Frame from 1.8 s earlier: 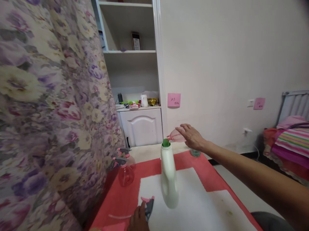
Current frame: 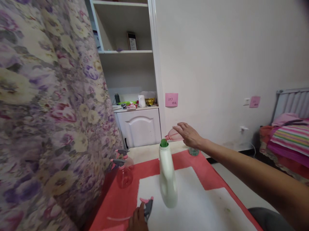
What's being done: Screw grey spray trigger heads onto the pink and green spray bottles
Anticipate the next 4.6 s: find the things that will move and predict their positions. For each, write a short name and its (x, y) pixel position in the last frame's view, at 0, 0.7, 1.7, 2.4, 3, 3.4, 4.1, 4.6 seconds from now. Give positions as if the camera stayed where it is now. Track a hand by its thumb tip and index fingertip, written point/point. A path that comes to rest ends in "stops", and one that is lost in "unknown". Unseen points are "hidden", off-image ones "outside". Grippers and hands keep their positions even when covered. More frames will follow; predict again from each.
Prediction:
pink translucent spray bottle: (175, 134) (175, 134) (175, 134) (175, 133) (174, 133) (174, 132) (169, 132) (165, 133)
right hand: (186, 136)/(174, 127) (186, 135)/(173, 128) (186, 134)/(173, 127) (186, 133)/(172, 127) (184, 133)/(171, 127) (182, 132)/(170, 127) (173, 130)/(164, 128) (167, 135)/(160, 134)

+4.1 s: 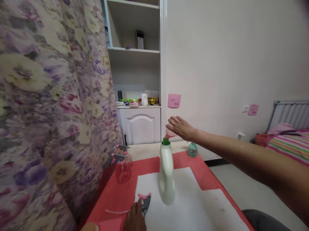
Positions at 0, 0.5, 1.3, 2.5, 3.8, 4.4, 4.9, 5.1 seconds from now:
pink translucent spray bottle: (172, 130) (168, 132) (175, 133) (194, 211) (193, 210) (196, 211) stops
grey and pink spray trigger head: (146, 204) (146, 204) (145, 204) (149, 199) (188, 175) (191, 187) (190, 189) (192, 187)
left hand: (135, 215)/(140, 200) (134, 216)/(140, 201) (134, 215)/(140, 200) (145, 206)/(146, 203) (199, 181)/(190, 177) (198, 194)/(191, 187) (196, 195)/(191, 191) (198, 195)/(193, 190)
right hand: (176, 129)/(168, 127) (170, 133)/(163, 132) (184, 136)/(172, 127) (195, 220)/(194, 196) (193, 220)/(193, 195) (198, 224)/(194, 194) stops

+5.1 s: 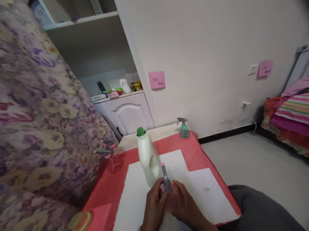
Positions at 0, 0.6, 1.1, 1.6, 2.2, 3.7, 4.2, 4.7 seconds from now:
pink translucent spray bottle: (174, 200) (171, 207) (170, 208) stops
left hand: (170, 188)/(169, 180) (168, 191)/(168, 182) (167, 195)/(166, 183) (165, 178)/(163, 184) (165, 180)/(165, 185) stops
right hand: (173, 210)/(173, 182) (168, 193)/(164, 181) (166, 192)/(163, 186) (165, 190)/(162, 184) stops

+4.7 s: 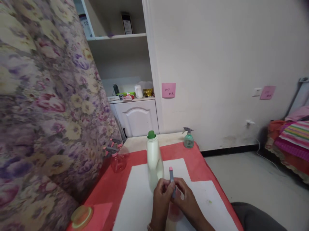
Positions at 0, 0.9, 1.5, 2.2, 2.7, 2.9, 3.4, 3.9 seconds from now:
left hand: (174, 182)/(172, 188) (174, 182)/(172, 188) (174, 182)/(172, 187) (174, 181)/(172, 187) (174, 182)/(172, 187) (175, 182)/(172, 187) (168, 191)/(170, 186) (173, 210)/(170, 202)
right hand: (171, 190)/(170, 185) (171, 190)/(169, 186) (170, 190)/(171, 184) (172, 188)/(170, 185) (172, 189)/(170, 185) (172, 190)/(170, 186) (176, 212)/(179, 190) (185, 209)/(185, 192)

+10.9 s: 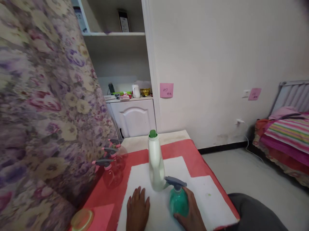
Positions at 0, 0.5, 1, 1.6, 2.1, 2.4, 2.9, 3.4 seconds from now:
left hand: (144, 199)/(144, 190) (170, 216)/(169, 201) (166, 200)/(169, 189) (168, 187)/(170, 183) (176, 181)/(179, 181) (177, 182)/(180, 181) (174, 182)/(178, 180) (175, 178)/(174, 185)
right hand: (179, 215)/(182, 188) (181, 218)/(184, 194) (184, 215)/(184, 197) (178, 213)/(179, 188) (180, 214)/(178, 188) (181, 214)/(177, 184) (178, 215)/(178, 190) (176, 197)/(175, 184)

